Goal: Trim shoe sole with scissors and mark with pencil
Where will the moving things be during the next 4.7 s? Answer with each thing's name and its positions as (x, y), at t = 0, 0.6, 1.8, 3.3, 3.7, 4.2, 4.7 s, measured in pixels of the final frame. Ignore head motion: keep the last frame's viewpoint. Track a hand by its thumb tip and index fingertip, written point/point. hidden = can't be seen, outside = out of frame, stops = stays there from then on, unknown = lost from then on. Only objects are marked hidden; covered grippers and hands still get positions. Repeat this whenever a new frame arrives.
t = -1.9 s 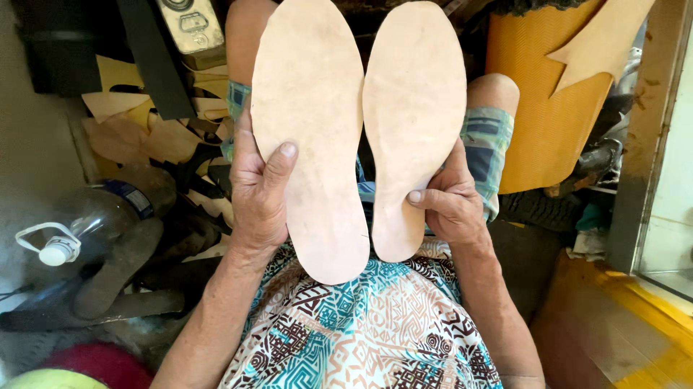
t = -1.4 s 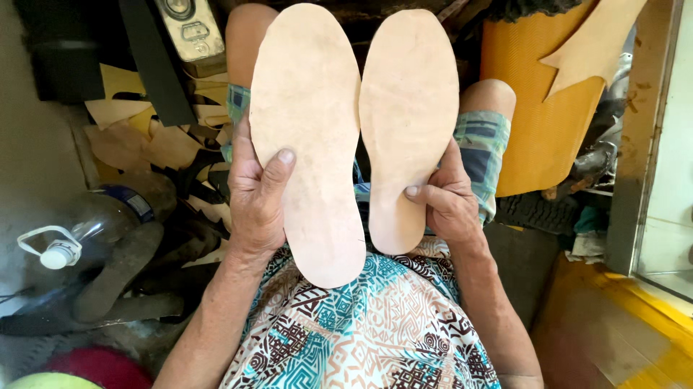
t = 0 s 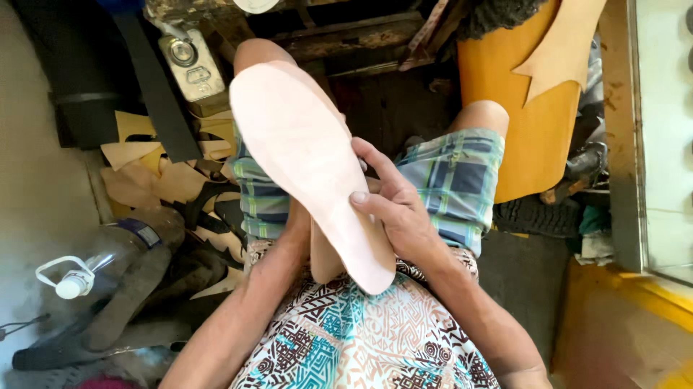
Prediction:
larger tan leather sole: (319, 232) (307, 196) hidden (363, 155) (355, 199) (372, 201) hidden
narrower tan leather sole: (312, 173) (321, 152) (325, 162) (348, 185) (355, 225) (383, 229) (376, 230)
left hand: (312, 143)/(322, 120) (271, 137)/(319, 108) (253, 130)/(274, 93) (235, 142)/(276, 113) (291, 217)/(305, 201) (329, 223)/(343, 198) (360, 230)/(349, 229)
right hand: (353, 197)/(354, 140) (358, 178)/(362, 137) (369, 228)/(400, 124) (420, 217)/(431, 199) (423, 229)/(437, 197) (450, 218)/(460, 201) (430, 213)/(439, 198)

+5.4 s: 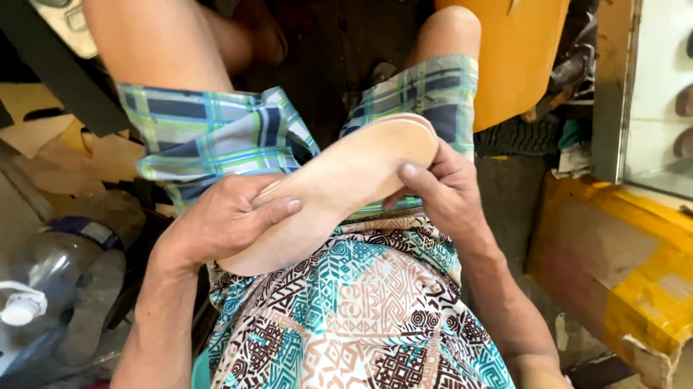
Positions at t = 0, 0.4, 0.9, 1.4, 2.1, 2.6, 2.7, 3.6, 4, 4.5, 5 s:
larger tan leather sole: hidden hidden hidden hidden (331, 101) (311, 126) hidden hidden hidden hidden hidden
narrower tan leather sole: (334, 192) (332, 186) (340, 148) (346, 146) (341, 144) (317, 177) (311, 187) (187, 121) (186, 123) (186, 118) (178, 124)
left hand: (296, 197)/(303, 205) (298, 195)/(286, 198) (203, 208)/(261, 160) (210, 196)/(275, 160) (197, 193)/(247, 164) (182, 189)/(241, 173) (171, 186)/(229, 193) (103, 66)/(12, 27) (58, 115)/(64, 67) (119, 141)/(131, 114) (85, 134)/(95, 110)
right hand: (406, 167)/(398, 153) (405, 148)/(399, 138) (440, 114)/(437, 114) (443, 122)/(437, 126) (433, 142)/(445, 100) (391, 169)/(390, 130) (357, 183)/(357, 158) (225, 136)/(240, 133) (225, 138)/(236, 131) (227, 136)/(224, 125) (222, 139)/(228, 130)

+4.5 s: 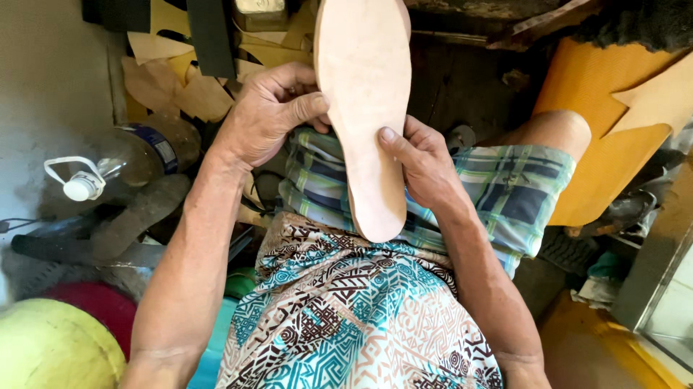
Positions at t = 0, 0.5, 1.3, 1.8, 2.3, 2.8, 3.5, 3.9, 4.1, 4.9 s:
left hand: (326, 105)/(333, 88) (316, 91)/(320, 74) (334, 88)/(319, 19) (382, 91)/(384, 33) (376, 96)/(371, 30) (377, 94)/(368, 33) (372, 84)/(355, 27) (377, 84)/(360, 25) (378, 82)/(361, 21) (386, 83)/(372, 14)
right hand: (385, 135)/(373, 124) (379, 136)/(376, 130) (373, 141)/(388, 150) (374, 130)/(383, 137) (376, 184)/(391, 196) (383, 213)/(389, 228) (390, 199)/(396, 169) (391, 199)/(400, 170) (401, 168)/(400, 160) (412, 104)/(402, 110)

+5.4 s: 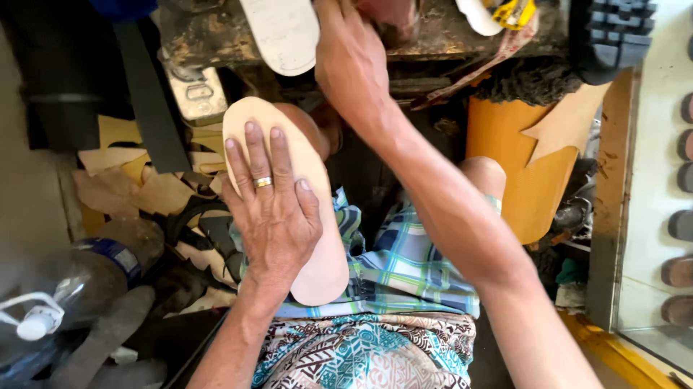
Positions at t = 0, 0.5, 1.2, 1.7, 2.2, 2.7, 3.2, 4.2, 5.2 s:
narrower tan leather sole: (292, 200) (274, 200) (276, 192) (277, 192) (276, 192) (277, 192) (277, 192) (278, 195) (290, 202)
short orange pencil: hidden hidden (332, 190) (326, 181) (319, 162) (334, 183) (337, 190) (344, 211) outside
left hand: (300, 178)/(275, 130) (288, 182)/(256, 136) (292, 180)/(261, 132) (292, 179)/(261, 133) (291, 177)/(262, 132) (294, 178)/(266, 132) (295, 178)/(267, 131) (294, 178)/(263, 130) (313, 207)/(236, 158)

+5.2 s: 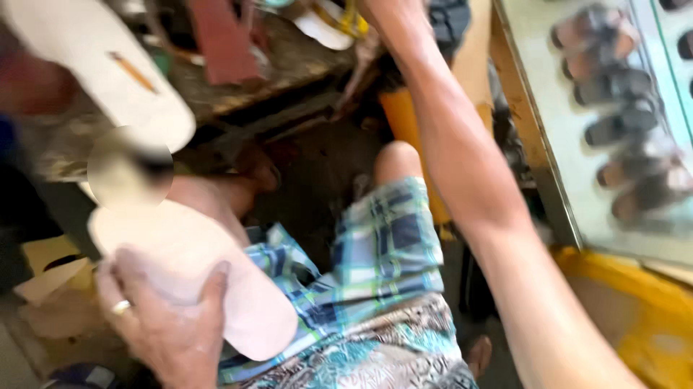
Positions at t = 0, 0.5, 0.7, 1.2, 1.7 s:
narrower tan leather sole: (195, 272) (178, 292) (169, 310) (195, 263) (202, 268)
large metal scissors: hidden hidden hidden (423, 172) (281, 222)
left hand: (223, 267)/(118, 255) (180, 274)/(156, 339) (165, 300)/(165, 324) (237, 261)/(162, 248) (189, 278)/(115, 272)
right hand: (416, 91)/(423, 87) outside outside (415, 224)/(403, 205) (263, 288)/(268, 247)

